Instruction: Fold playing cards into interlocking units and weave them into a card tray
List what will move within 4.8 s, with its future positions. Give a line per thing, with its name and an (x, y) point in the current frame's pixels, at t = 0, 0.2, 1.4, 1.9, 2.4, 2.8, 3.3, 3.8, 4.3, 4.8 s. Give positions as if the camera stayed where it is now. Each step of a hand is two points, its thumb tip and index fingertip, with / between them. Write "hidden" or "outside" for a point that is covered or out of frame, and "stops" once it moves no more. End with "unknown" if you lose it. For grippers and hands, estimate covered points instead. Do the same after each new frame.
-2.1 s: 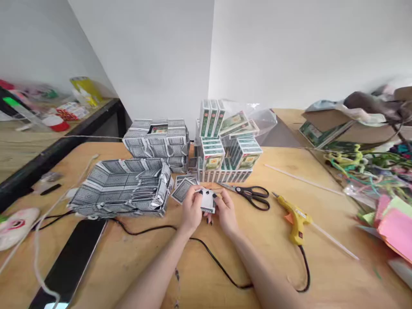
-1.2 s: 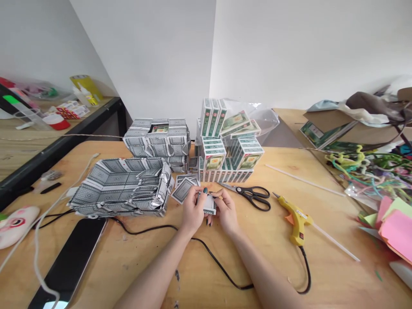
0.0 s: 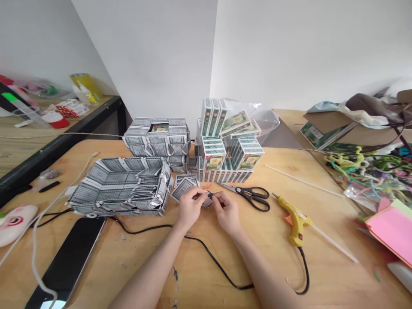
right hand: (213, 197)/(211, 202) (216, 197)/(211, 197) (217, 199)/(213, 191) (216, 196)/(214, 192) (217, 197)/(214, 192) (215, 197)/(214, 193) (219, 198)/(214, 192) (218, 195)/(216, 191) (219, 199)/(214, 191) (217, 198)/(213, 194)

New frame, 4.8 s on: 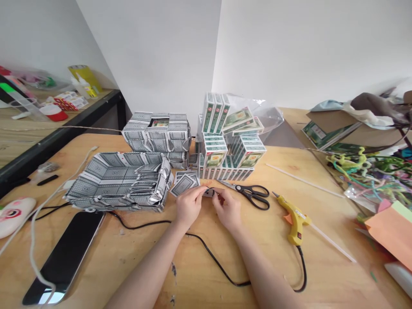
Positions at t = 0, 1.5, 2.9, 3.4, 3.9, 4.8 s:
left hand: (203, 192)/(208, 189) (199, 194)/(206, 186) (209, 194)/(211, 189) (202, 189)/(208, 185) (203, 191)/(210, 186) (210, 200)/(212, 195)
right hand: (216, 196)/(213, 192) (220, 192)/(217, 192) (220, 190)/(219, 187) (219, 190)/(210, 188) (215, 191)/(208, 190) (222, 188)/(219, 183)

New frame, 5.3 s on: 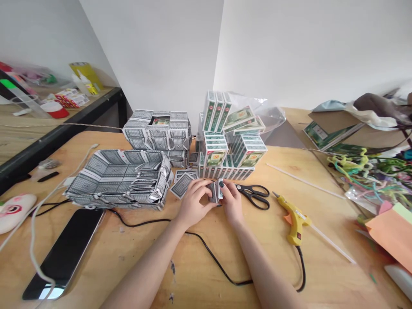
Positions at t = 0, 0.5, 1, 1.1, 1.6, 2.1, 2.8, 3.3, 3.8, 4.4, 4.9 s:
left hand: (214, 202)/(212, 199) (213, 201)/(212, 199) (214, 201)/(212, 200) (215, 201)/(212, 200) (217, 204)/(214, 201) (209, 194)/(212, 192) (209, 198)/(210, 179) (205, 195)/(212, 179) (205, 196)/(211, 179) stops
right hand: (222, 186)/(220, 183) (216, 190)/(217, 182) (215, 190)/(215, 184) (215, 191)/(216, 186) (217, 191)/(223, 183) (209, 202)/(221, 176) (219, 196)/(217, 177) (219, 190)/(213, 191) (219, 189)/(217, 194) stops

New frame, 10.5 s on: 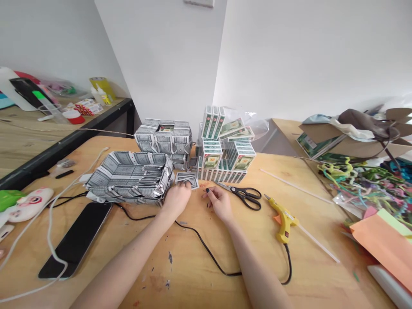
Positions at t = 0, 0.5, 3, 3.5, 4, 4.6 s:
pair of flat playing cards: (186, 183) (191, 185) (204, 196) (207, 193) (205, 190) (207, 189)
right hand: (208, 189)/(206, 194) (207, 190)/(205, 194) (210, 190)/(210, 193) (213, 187)/(211, 189) (212, 187)/(210, 190) (213, 188)/(213, 185)

